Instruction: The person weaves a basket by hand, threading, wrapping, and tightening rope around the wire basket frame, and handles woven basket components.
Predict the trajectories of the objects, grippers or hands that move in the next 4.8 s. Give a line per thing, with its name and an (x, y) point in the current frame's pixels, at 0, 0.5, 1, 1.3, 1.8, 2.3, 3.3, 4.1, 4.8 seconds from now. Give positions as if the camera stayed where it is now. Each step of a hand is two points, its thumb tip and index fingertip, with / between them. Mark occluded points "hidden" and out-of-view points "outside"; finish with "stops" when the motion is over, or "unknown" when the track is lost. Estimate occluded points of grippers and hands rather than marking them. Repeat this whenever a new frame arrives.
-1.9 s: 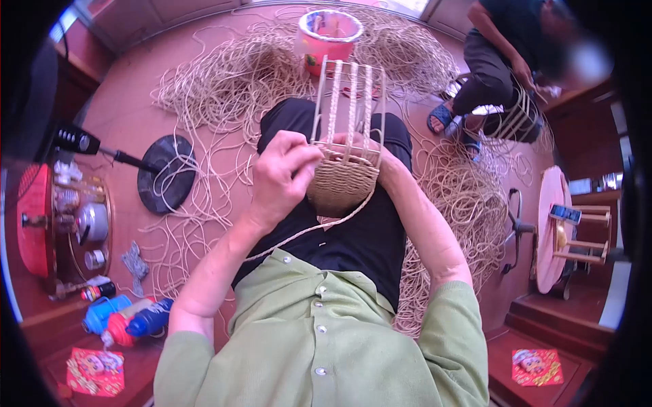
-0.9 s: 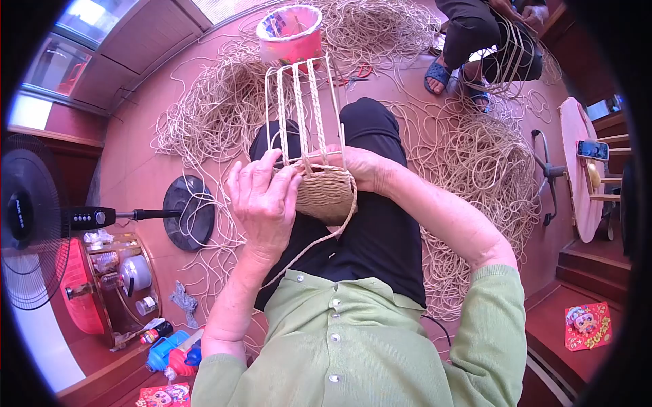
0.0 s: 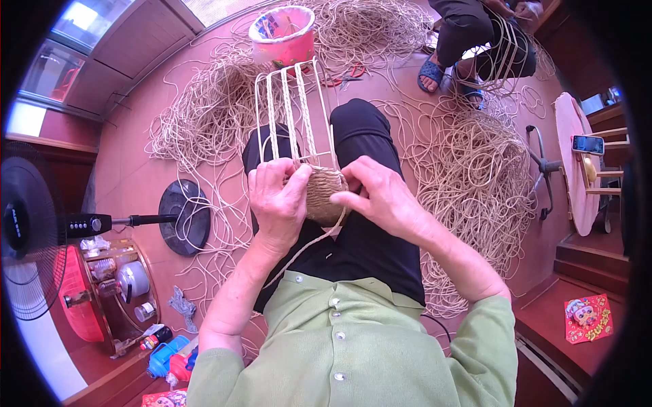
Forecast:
partly woven wire-frame basket: (304, 153) (308, 158) (307, 158) (306, 160) (306, 162) (307, 162) (316, 152) (303, 138) (305, 138)
beige weaving rope strand: (318, 240) (330, 219) (331, 227) (333, 232) (339, 232) (356, 246) (357, 209) (354, 216) (358, 206)
left hand: (298, 180)/(306, 167) (296, 168)/(299, 154) (281, 168)/(269, 151) (262, 176)/(272, 173) (266, 180)/(283, 177) (292, 192)/(295, 183) (323, 153)/(320, 136) (271, 151)/(281, 151) (305, 146)/(294, 143)
right hand: (338, 196)/(349, 181) (359, 150)/(337, 151) (314, 162)/(308, 168) (320, 166)/(321, 173) (351, 168)/(358, 167) (367, 182)/(378, 186) (386, 130)/(393, 155) (382, 125)/(390, 152) (380, 124)/(384, 150)

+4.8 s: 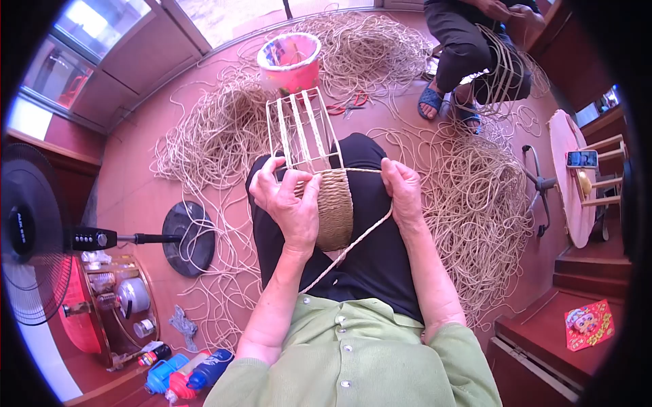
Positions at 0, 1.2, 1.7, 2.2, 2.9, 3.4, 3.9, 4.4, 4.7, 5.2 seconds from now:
partly woven wire-frame basket: (317, 171) (306, 183) (306, 183) (306, 183) (306, 183) (306, 183) (309, 175) (311, 175) (314, 177) (307, 173)
beige weaving rope strand: (365, 235) (297, 290) (366, 273) (329, 98) (342, 342) (426, 276) (452, 205) (425, 225) (338, 179) (374, 259)
left hand: (317, 180)/(307, 177) (206, 251)/(217, 249) (197, 212)/(201, 207) (134, 176)/(141, 176) (37, 95)/(134, 38) (357, 302)/(360, 287) (273, 178)/(286, 168) (320, 179)/(334, 167) (333, 177)/(341, 173) (345, 164)/(356, 162)
right hand: (386, 159)/(389, 183) (304, 235)/(305, 218) (552, 140)/(546, 118) (587, 171)/(585, 157) (372, 265)/(279, 81) (578, 178)/(555, 170) (364, 186)/(364, 171) (342, 185)/(329, 167) (351, 170)/(347, 162) (358, 172)/(352, 159)

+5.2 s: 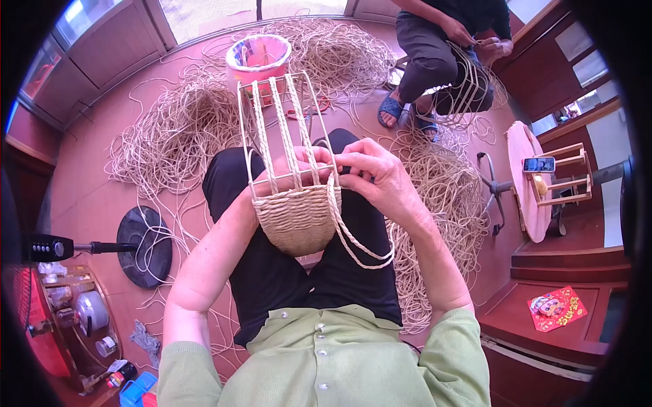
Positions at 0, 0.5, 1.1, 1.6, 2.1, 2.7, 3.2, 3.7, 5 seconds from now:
partly woven wire-frame basket: (290, 175) (281, 188) (281, 188) (288, 181) (298, 179) (295, 198) (295, 198) (292, 175) (284, 178)
beige weaving rope strand: (362, 259) (407, 187) (395, 218) (383, 222) (344, 221) (418, 167) (591, 254) (367, 139) (325, 169)
left hand: (329, 168)/(337, 166) (231, 181)/(215, 151) (535, 318)/(542, 310) (255, 205)/(256, 176) (277, 167)/(278, 139) (373, 187)/(370, 176) (558, 183)/(570, 174) (286, 203)/(286, 166) (212, 116)/(214, 81)
right hand: (344, 176)/(339, 163) (553, 193)/(554, 187) (474, 216)/(462, 213) (516, 236)/(518, 228) (302, 153)/(300, 133) (544, 174)/(540, 167) (478, 163)/(476, 138) (479, 211)/(481, 199) (412, 230)/(411, 200)

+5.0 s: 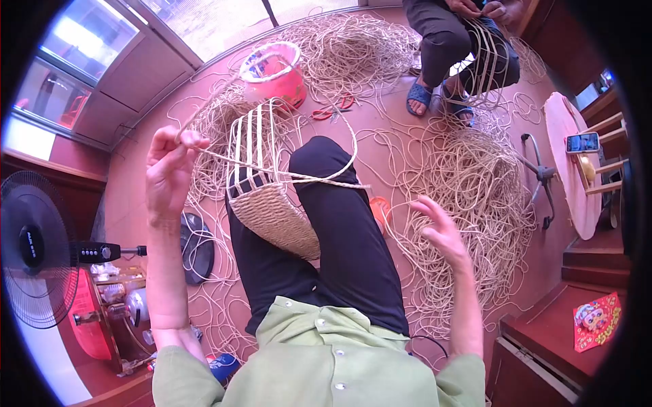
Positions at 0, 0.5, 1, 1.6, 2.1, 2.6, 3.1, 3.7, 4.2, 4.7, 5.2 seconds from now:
partly woven wire-frame basket: (265, 188) (265, 188) (265, 187) (260, 173) (265, 176) (277, 184) (278, 180) (280, 180) (278, 194) stops
beige weaving rope strand: (295, 176) (277, 178) (376, 215) (338, 190) (341, 194) (363, 202) (361, 184) (332, 251) (323, 244) (312, 207) (294, 197)
left hand: (181, 150)/(177, 122) (179, 175)/(175, 172) (275, 201)/(257, 169) (294, 190)/(270, 177) (294, 195)/(276, 185) (313, 204)/(298, 203) (312, 201)/(299, 199) (327, 212)/(317, 200) (329, 310)/(323, 278) (264, 276)/(264, 276) (229, 197)/(265, 193)
right hand: (418, 232)/(421, 197) (364, 192)/(370, 187) (535, 283)/(546, 267) (382, 195)/(385, 204) (389, 206)/(401, 225) (403, 213)/(406, 234) (409, 190)/(408, 218) (313, 306)/(346, 292) (308, 298)/(310, 292) (294, 284)/(293, 274) (309, 205)/(316, 205)

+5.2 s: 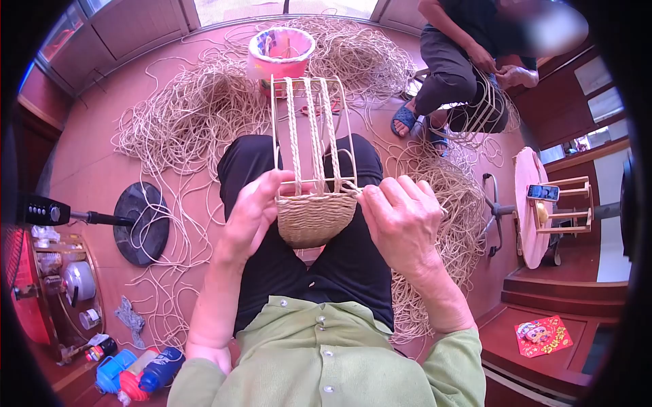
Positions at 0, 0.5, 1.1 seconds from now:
beige weaving rope strand: (349, 187) (361, 190) (338, 149)
left hand: (271, 170)/(299, 176) (268, 143)/(321, 160) (272, 137)/(322, 153)
right hand: (364, 199)/(374, 200) (354, 198)/(348, 182) (328, 194)/(322, 182)

